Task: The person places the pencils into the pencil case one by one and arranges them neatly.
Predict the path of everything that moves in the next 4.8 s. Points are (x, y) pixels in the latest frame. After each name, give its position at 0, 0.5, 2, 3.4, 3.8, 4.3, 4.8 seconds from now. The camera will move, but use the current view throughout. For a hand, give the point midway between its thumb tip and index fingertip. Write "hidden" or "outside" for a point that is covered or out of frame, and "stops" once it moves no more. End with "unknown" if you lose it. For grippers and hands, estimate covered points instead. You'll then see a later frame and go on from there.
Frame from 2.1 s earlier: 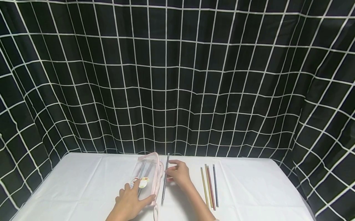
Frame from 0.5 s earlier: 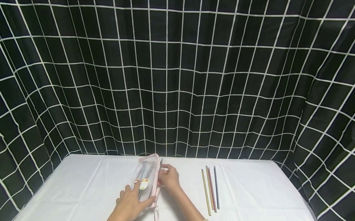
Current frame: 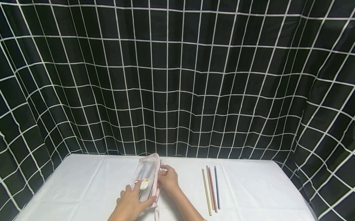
right hand: (168, 165) (167, 165) (189, 164) (208, 165) (209, 165) (206, 168) (204, 172)

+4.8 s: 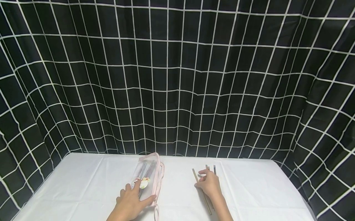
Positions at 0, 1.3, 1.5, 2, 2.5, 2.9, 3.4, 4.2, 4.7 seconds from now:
yellow pencil: (202, 192) (197, 193) (195, 192) (193, 191) (190, 190) (187, 188) (184, 187) (176, 184) (170, 181)
right hand: (204, 172) (200, 174) (200, 174) (198, 172) (196, 171) (194, 170) (191, 169) (184, 166) (180, 164)

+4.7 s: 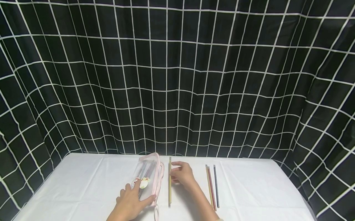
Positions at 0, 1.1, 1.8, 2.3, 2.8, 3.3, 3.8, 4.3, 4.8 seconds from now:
yellow pencil: (170, 181) (161, 179) (156, 180) hidden hidden hidden hidden hidden hidden
right hand: (179, 164) (174, 162) (169, 163) (168, 165) (167, 165) (169, 165) (176, 165) (182, 164) (186, 164)

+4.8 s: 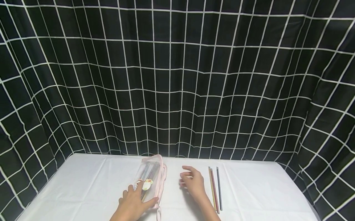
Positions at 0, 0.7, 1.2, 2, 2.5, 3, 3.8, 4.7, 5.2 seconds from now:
yellow pencil: (212, 188) (212, 188) (213, 189) (213, 189) (212, 189) (210, 189) (204, 189) (200, 190) (198, 189)
right hand: (189, 165) (198, 162) (208, 161) (215, 163) (214, 165) (211, 168) (206, 173) stops

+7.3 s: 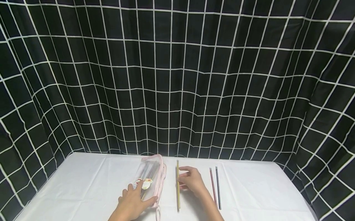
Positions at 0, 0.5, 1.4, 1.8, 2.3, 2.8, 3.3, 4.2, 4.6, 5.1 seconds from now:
yellow pencil: (178, 186) (171, 181) (163, 178) (161, 178) (156, 181) hidden hidden hidden hidden hidden
right hand: (187, 168) (181, 165) (175, 162) (173, 163) (170, 164) (169, 165) (169, 166) (181, 167) (187, 166) (195, 164)

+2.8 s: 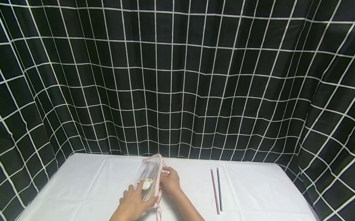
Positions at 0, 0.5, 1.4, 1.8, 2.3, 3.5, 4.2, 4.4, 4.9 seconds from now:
red pencil: (215, 192) (215, 192) (215, 192) (215, 192) (215, 192) (214, 192) (211, 192) (211, 192) (207, 192)
right hand: (170, 166) (170, 167) (182, 168) (188, 167) (196, 165) (215, 167) (213, 172) (211, 174) (210, 176)

